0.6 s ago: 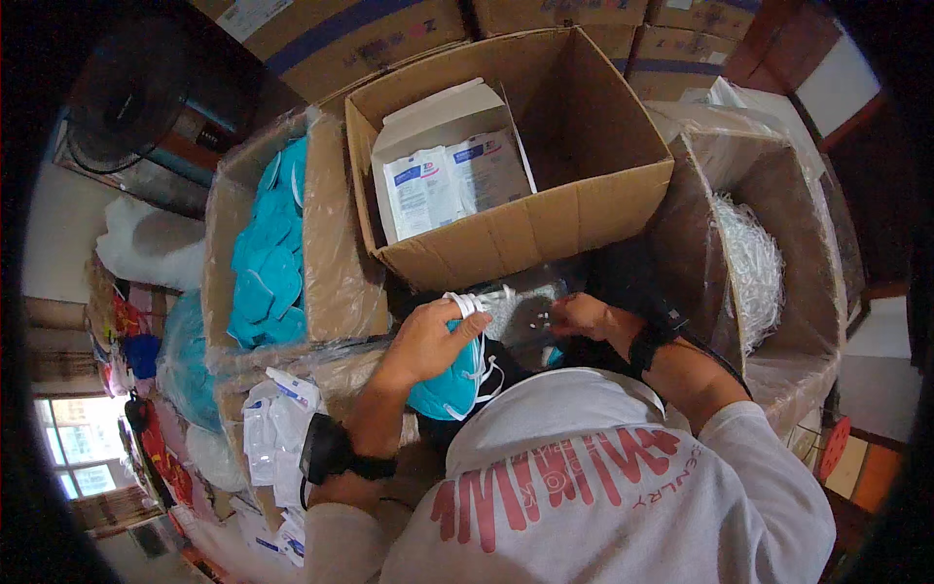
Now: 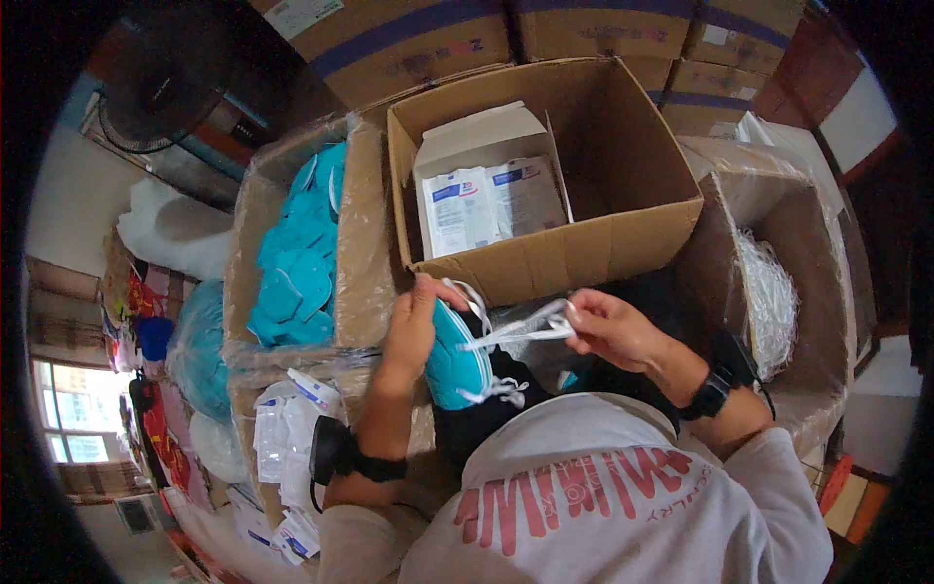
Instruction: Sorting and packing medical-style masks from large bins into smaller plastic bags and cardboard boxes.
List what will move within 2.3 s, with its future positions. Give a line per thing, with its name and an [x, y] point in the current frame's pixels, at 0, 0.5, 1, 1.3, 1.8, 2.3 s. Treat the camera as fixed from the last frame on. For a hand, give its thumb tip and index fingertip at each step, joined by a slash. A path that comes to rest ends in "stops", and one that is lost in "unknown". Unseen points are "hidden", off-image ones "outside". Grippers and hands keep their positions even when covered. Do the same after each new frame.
teal mask with white straps: [457, 359] [469, 349] [511, 347] [465, 263] [463, 235] [476, 267]
left hand: [424, 273]/[459, 307] [447, 252]/[473, 281] [477, 263]/[499, 268] [448, 205]/[457, 238] [423, 163]/[428, 194] [410, 200]/[447, 209]
right hand: [573, 320]/[564, 323] [510, 374]/[510, 355] [482, 256]/[475, 292] [403, 346]/[428, 368] [461, 435]/[459, 390] [532, 243]/[511, 251]

